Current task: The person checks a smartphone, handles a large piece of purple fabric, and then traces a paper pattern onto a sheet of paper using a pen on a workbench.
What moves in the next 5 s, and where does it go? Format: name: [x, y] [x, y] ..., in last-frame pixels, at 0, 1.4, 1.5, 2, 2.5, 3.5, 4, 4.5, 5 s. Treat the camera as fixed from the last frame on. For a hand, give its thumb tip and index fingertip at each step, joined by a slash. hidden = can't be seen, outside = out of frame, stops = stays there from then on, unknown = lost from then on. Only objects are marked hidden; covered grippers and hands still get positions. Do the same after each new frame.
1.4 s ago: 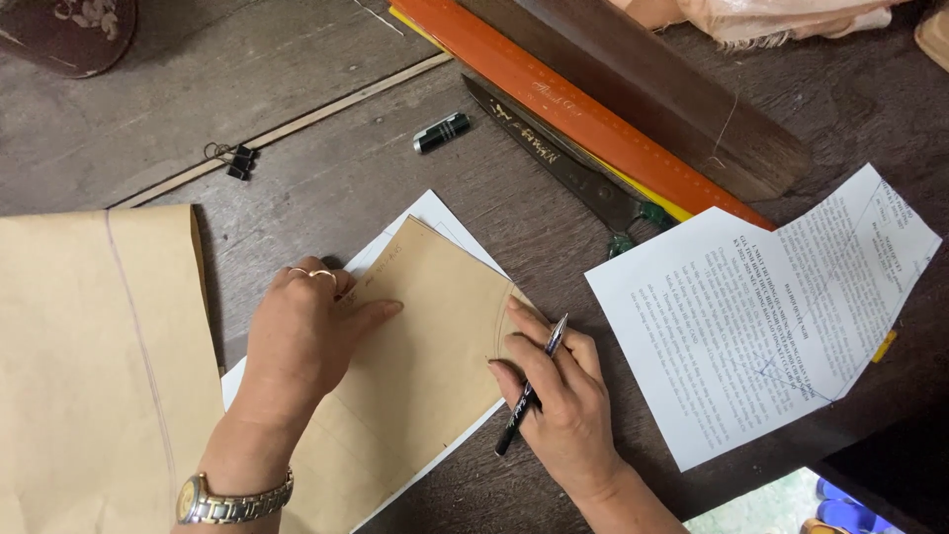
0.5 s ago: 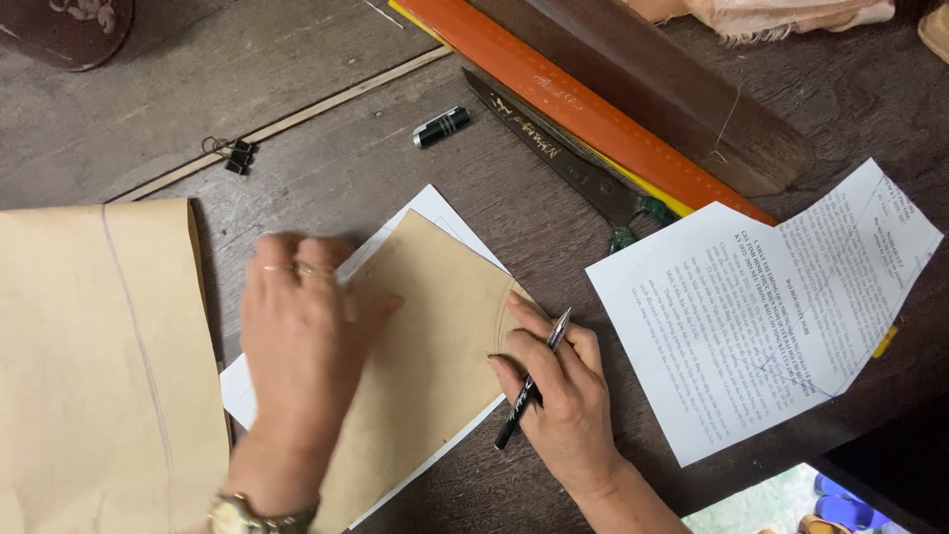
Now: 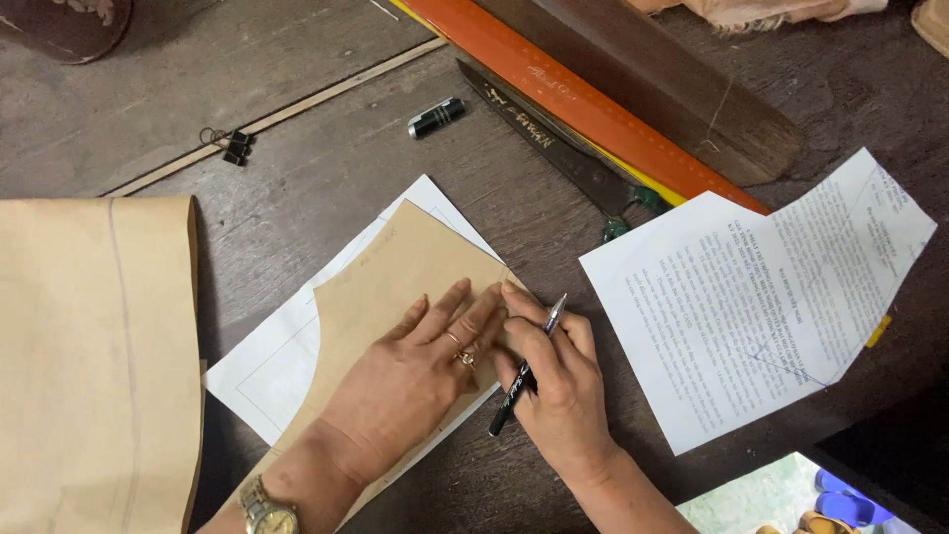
black pen: [528, 366] [566, 412] [549, 403] [535, 399] [532, 402] [538, 405] stops
left hand: [478, 374]/[501, 314] [467, 377]/[531, 330] [465, 377]/[519, 334] [453, 338]/[457, 292] [386, 291]/[346, 264] [384, 293]/[339, 301] [382, 290]/[318, 322] [381, 291]/[332, 314] [384, 291]/[324, 323]
right hand: [493, 345]/[502, 326] [536, 371]/[535, 358] [525, 369]/[523, 350] [510, 371]/[513, 355] [538, 363]/[516, 350] [544, 370]/[520, 345] stops

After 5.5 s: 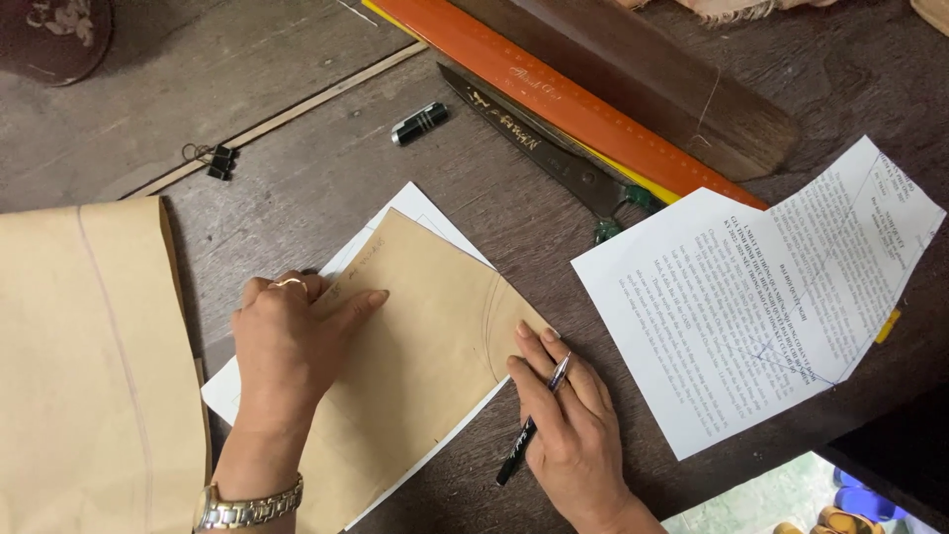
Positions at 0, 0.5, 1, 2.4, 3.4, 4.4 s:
black pen: [534, 418] [534, 418] [535, 417] [531, 421] [524, 462] [469, 486]
brown paper pattern piece: [385, 360] [386, 359] [385, 360] [376, 356] [364, 364] [364, 364]
left hand: [380, 300]/[311, 337] [382, 296]/[313, 332] [382, 296]/[315, 332] [448, 402]/[514, 353] [425, 373]/[519, 356] [442, 385]/[519, 355]
right hand: [539, 380]/[511, 360] [533, 375]/[512, 359] [540, 374]/[513, 358] [530, 385]/[506, 364] [478, 466]/[472, 452] [440, 485]/[428, 478]

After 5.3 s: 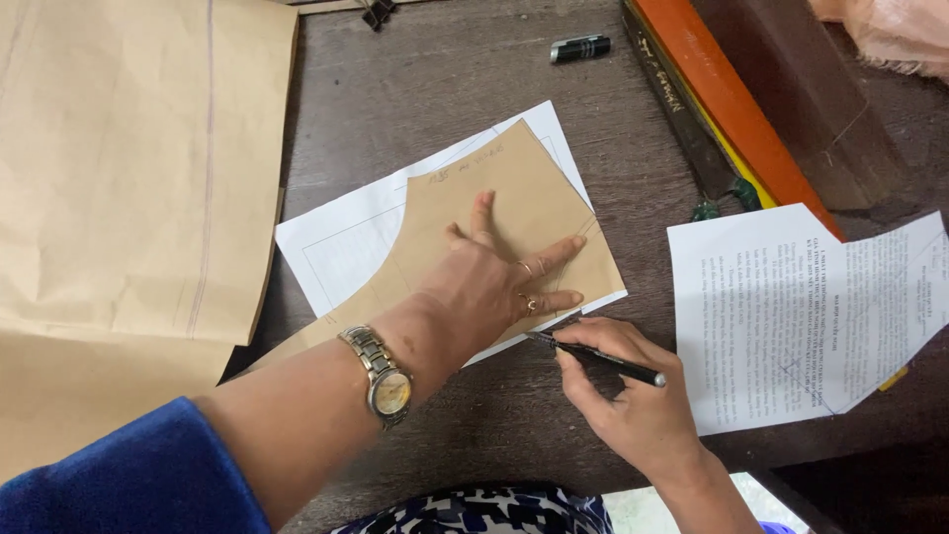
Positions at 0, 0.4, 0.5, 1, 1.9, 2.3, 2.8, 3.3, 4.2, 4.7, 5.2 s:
black pen: [601, 359] [632, 346] [636, 342] [663, 332] [701, 318] [707, 316] [716, 317] [713, 323] [674, 297] [628, 295] [634, 292]
left hand: [508, 306]/[578, 301] [497, 303]/[576, 302] [496, 303]/[575, 302] [495, 304]/[575, 300] [494, 327]/[598, 293] [506, 308]/[606, 288] [501, 302]/[610, 288] [505, 301]/[613, 288] [501, 308]/[614, 292] [505, 304]/[593, 285] [493, 312]/[580, 252]
right hand: [566, 354]/[560, 337] [595, 343]/[590, 324] [601, 341]/[595, 322] [623, 329]/[619, 311] [657, 313]/[650, 300] [663, 310]/[658, 298] [673, 310]/[666, 297] [670, 310]/[668, 297] [648, 292]/[630, 269] [607, 293]/[595, 270] [609, 286]/[594, 266]

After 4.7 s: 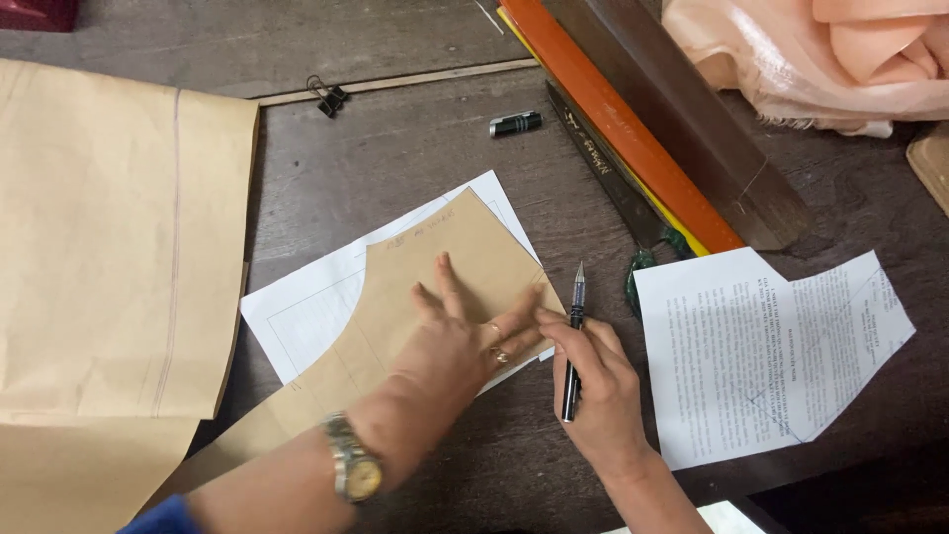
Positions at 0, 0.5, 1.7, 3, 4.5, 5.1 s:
black pen: [574, 344] [577, 342] [419, 196] [407, 210] [418, 202] [474, 161]
left hand: [464, 358]/[546, 333] [453, 366]/[531, 303] [450, 362]/[527, 295] [442, 377]/[530, 295] [444, 373]/[529, 291] [440, 371]/[530, 286]
right hand: [555, 343]/[541, 322] [555, 337]/[539, 320] [397, 203]/[393, 198] [377, 224]/[388, 224] [391, 216]/[396, 215] [442, 172]/[453, 175]

